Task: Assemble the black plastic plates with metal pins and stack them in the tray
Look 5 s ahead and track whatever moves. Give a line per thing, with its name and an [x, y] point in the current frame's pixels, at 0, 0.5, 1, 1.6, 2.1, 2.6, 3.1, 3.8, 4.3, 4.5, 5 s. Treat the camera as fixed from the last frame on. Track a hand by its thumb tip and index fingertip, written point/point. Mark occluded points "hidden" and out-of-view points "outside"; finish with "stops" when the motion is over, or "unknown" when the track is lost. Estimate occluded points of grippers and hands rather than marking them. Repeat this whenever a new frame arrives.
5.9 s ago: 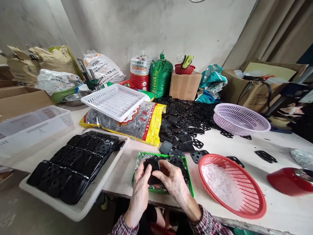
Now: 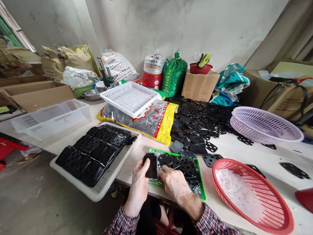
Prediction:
black hinged plate assembly: [151, 166] [161, 170] [173, 173] [175, 174] [175, 174] [175, 175] [165, 173] [152, 163] [162, 166] [164, 166] [165, 165]
left hand: [148, 158]/[152, 156] [161, 166]/[162, 161] [175, 167]/[175, 162] [175, 167]/[174, 160] [175, 167]/[174, 161] [167, 165]/[174, 158] [161, 165]/[162, 156] [159, 164]/[150, 152] [167, 169]/[160, 156] [170, 169]/[162, 157] [169, 169]/[163, 154]
right hand: [167, 177]/[161, 179] [174, 159]/[173, 162] [181, 162]/[180, 161] [184, 163]/[183, 156] [182, 167]/[179, 161] [180, 165]/[176, 158] [173, 163]/[169, 159] [168, 176]/[161, 176] [168, 165]/[168, 166] [170, 163]/[169, 161] [172, 167]/[167, 157]

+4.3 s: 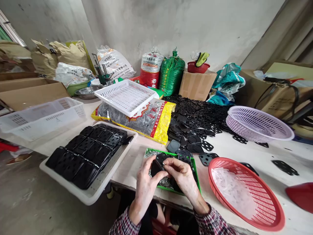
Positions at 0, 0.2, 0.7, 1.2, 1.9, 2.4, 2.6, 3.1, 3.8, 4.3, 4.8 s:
black hinged plate assembly: [158, 166] [160, 166] [162, 165] [163, 165] [162, 169] [147, 176] [143, 174] [135, 158] [128, 141] [126, 143] hidden
left hand: [164, 169]/[157, 156] [166, 169]/[158, 157] [165, 169]/[160, 154] [164, 170]/[162, 155] [165, 173]/[163, 157] [145, 166]/[153, 153] [139, 160]/[145, 149] [123, 153]/[137, 150] [120, 157]/[123, 151] [129, 146]/[128, 142] unknown
right hand: [164, 165]/[164, 167] [167, 163]/[165, 161] [168, 168]/[164, 157] [173, 168]/[165, 153] [159, 169]/[157, 160] [142, 162]/[144, 164] [137, 160]/[140, 162] [136, 150]/[140, 151] [129, 134]/[131, 135] [127, 135]/[129, 136] [150, 132]/[148, 130]

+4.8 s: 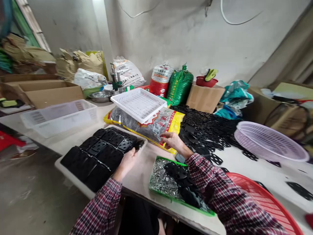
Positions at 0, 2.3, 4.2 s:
solid black plate: hidden [161, 184] [180, 188]
right hand: [162, 140]/[159, 138] [170, 172]/[170, 163] [193, 190]/[180, 181]

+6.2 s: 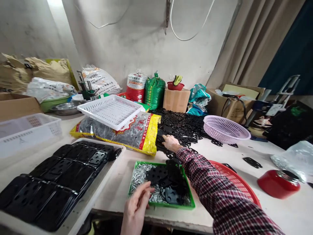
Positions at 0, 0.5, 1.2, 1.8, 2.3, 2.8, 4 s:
solid black plate: hidden [163, 135] [134, 182] [134, 184] [152, 193] [155, 196] [152, 196]
perforated black plate: [156, 175] [156, 175] [156, 175] [154, 174] [156, 188] [153, 189] [151, 193]
left hand: [148, 189]/[150, 183] [149, 190]/[151, 184] [125, 178]/[131, 185] [134, 184]/[136, 179] [149, 187]/[152, 182] [154, 191]/[152, 181] [150, 189]/[150, 178]
right hand: [162, 144]/[163, 140] [162, 138]/[164, 135] [164, 159]/[160, 162] [157, 171]/[153, 160] [159, 182]/[159, 177] [160, 187]/[158, 184] unknown

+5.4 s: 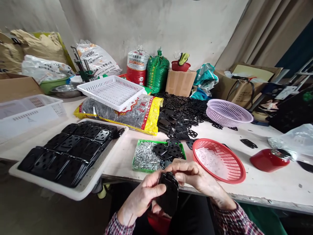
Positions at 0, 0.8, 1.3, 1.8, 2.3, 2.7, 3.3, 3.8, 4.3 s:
solid black plate: [168, 195] [164, 177] [160, 175] [135, 163] [136, 163] [149, 166] [157, 166] [157, 166] [140, 167]
perforated black plate: [168, 193] [164, 175] [160, 174] [135, 161] [136, 162] [149, 165] [157, 165] [153, 166] [139, 167]
left hand: [167, 183]/[172, 176] [163, 170]/[163, 165] [156, 165]/[157, 164] [132, 157]/[134, 155] [134, 158]/[136, 155] [146, 160]/[148, 155] unknown
right hand: [173, 174]/[165, 173] [170, 169]/[163, 169] [168, 164]/[163, 166] [150, 162]/[150, 165] [155, 155]/[152, 158] [156, 150]/[157, 155] [160, 151]/[160, 157] [159, 157]/[154, 151] [151, 156]/[147, 156]

